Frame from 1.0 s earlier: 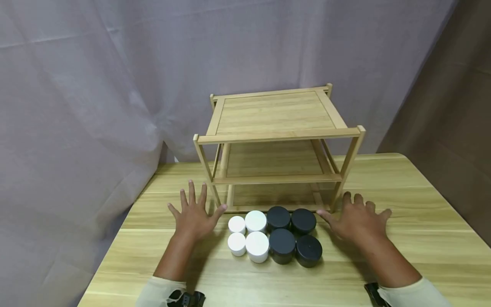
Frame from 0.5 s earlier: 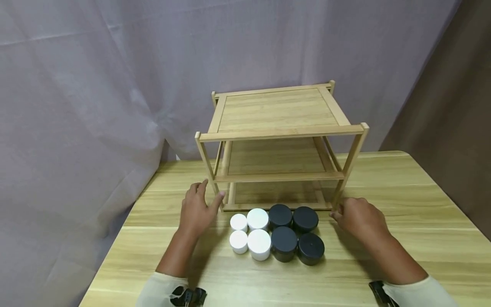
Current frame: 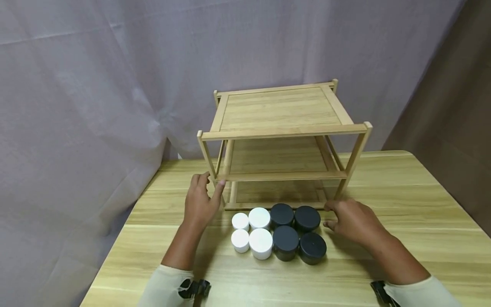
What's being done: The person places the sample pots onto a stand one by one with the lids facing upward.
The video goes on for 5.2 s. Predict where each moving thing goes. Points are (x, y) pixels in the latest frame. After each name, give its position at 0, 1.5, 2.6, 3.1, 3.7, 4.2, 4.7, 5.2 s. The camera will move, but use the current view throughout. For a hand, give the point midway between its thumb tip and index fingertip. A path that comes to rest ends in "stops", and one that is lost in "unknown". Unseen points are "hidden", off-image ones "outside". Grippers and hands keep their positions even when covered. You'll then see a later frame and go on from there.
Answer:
tall black sample pot: (306, 219) (306, 219) (310, 218) (314, 216) (319, 214) (320, 209) (320, 201) (318, 187)
left hand: (227, 176) (220, 154) (222, 161) stops
right hand: (331, 217) (315, 216) (318, 215) (321, 211) (326, 208) (326, 205) (328, 197) (326, 180)

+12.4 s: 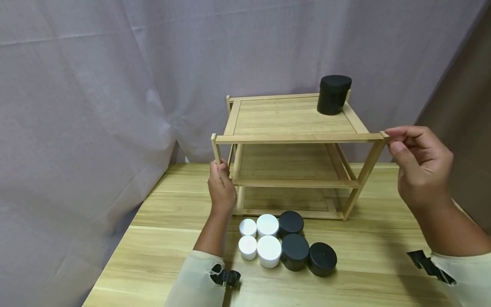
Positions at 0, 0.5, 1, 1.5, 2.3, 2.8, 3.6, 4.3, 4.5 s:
right hand: (395, 137) (379, 168) (372, 190) (362, 206) (337, 228) (330, 237) (329, 251) (329, 255) (329, 256)

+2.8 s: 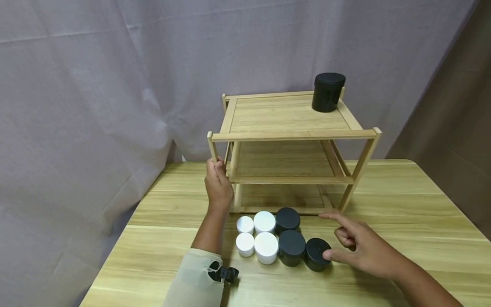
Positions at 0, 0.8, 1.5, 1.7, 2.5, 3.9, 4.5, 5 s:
short black sample pot: (318, 254) (318, 254) (318, 254) (318, 254) (320, 255) (328, 249) (337, 237) (335, 221)
right hand: (326, 233) (325, 246) (325, 251) (324, 251) (325, 251) (332, 244) (341, 233) (340, 218)

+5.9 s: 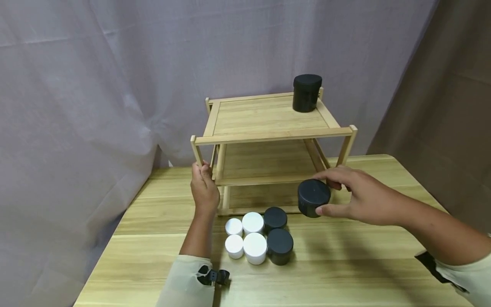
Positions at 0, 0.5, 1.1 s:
short black sample pot: (314, 198) (312, 187) (314, 166)
right hand: (319, 196) (318, 184) (323, 162)

